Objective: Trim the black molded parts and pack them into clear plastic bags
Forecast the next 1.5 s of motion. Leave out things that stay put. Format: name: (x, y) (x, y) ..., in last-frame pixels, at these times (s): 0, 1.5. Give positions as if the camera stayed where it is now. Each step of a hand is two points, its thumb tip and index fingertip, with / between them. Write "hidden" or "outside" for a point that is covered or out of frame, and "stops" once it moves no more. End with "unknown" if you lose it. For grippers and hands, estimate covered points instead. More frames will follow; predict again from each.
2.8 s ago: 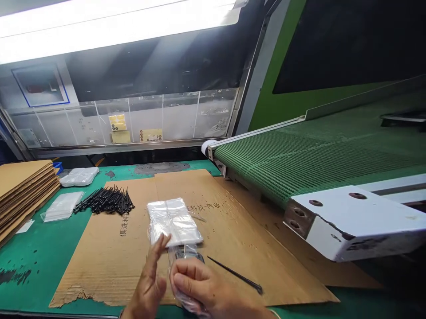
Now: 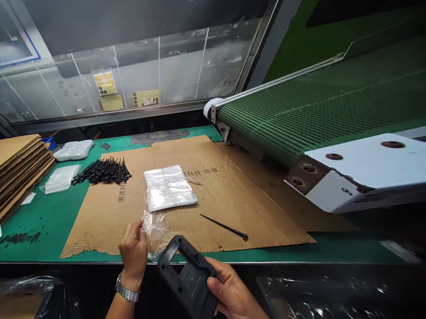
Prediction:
black molded plastic part: (188, 279) (182, 249)
clear plastic bag: (154, 232) (191, 263)
left hand: (140, 228)/(144, 222) (168, 271)/(158, 242)
right hand: (205, 274)/(194, 276) (188, 253)/(184, 243)

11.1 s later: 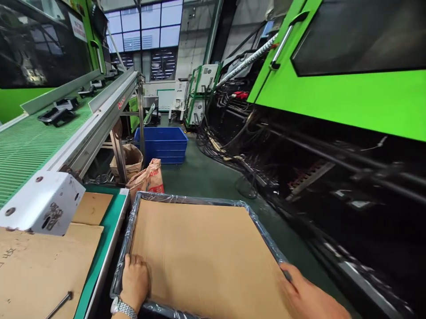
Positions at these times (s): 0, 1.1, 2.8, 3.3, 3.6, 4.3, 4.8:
brown cardboard sheet: (203, 259) (195, 259) hidden hidden hidden (82, 314) (82, 314)
thin black trimming stick: (60, 305) (60, 305) (60, 305) (60, 305) (51, 302) outside outside
left hand: (142, 269)/(145, 265) (142, 279)/(153, 261) unknown

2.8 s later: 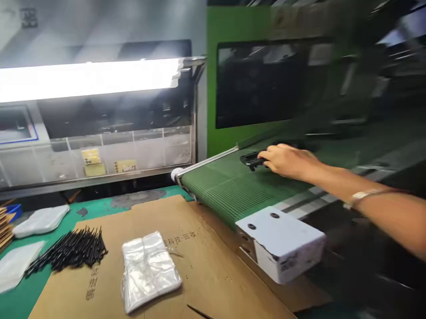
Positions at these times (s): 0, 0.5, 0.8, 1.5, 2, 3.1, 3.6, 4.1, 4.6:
black molded plastic part: (254, 159) (226, 222) (206, 265) outside outside outside outside outside outside
thin black trimming stick: (201, 313) (201, 313) outside outside outside hidden outside outside outside

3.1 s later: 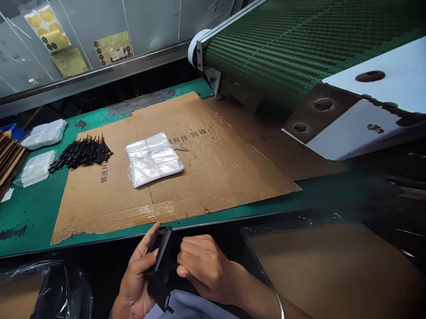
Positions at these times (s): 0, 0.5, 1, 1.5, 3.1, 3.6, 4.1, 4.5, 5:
black molded plastic part: (160, 266) (158, 259) (164, 265) (172, 288) (172, 278) (165, 248) (162, 265) (155, 257) (161, 264)
thin black trimming stick: hidden (161, 310) (166, 262) (178, 261) hidden (160, 281) (159, 246) (166, 248) (175, 250)
left hand: (161, 249)/(159, 226) (161, 245)/(158, 221) (163, 248)/(155, 221) (162, 275)/(159, 254) (171, 277)/(179, 252) (150, 226)/(155, 219) (160, 242)/(158, 221) (151, 236)/(151, 217) (157, 246)/(152, 220)
right hand: (180, 266)/(186, 278) (174, 294)/(193, 303) (183, 262)/(188, 280) (187, 262)/(195, 280) (202, 301)/(186, 283) (171, 282)/(168, 269) (176, 249)/(180, 261) (186, 304)/(194, 310) (184, 252)/(189, 274)

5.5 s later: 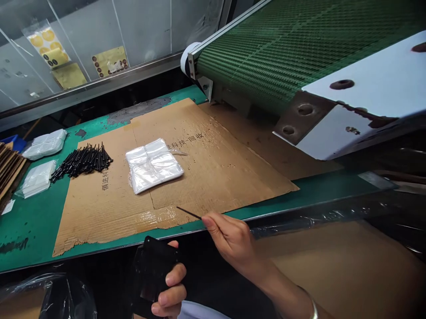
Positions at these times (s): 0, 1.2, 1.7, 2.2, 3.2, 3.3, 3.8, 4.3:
black molded plastic part: (153, 276) (165, 206) stops
thin black trimming stick: (193, 215) (223, 186) stops
clear plastic bag: hidden (151, 164) (144, 164) (149, 164) (160, 229) (150, 223) (151, 237) (159, 243)
right hand: (206, 215)/(210, 234) (164, 183)/(163, 185) (146, 154)/(148, 162) (150, 142)/(153, 150) unknown

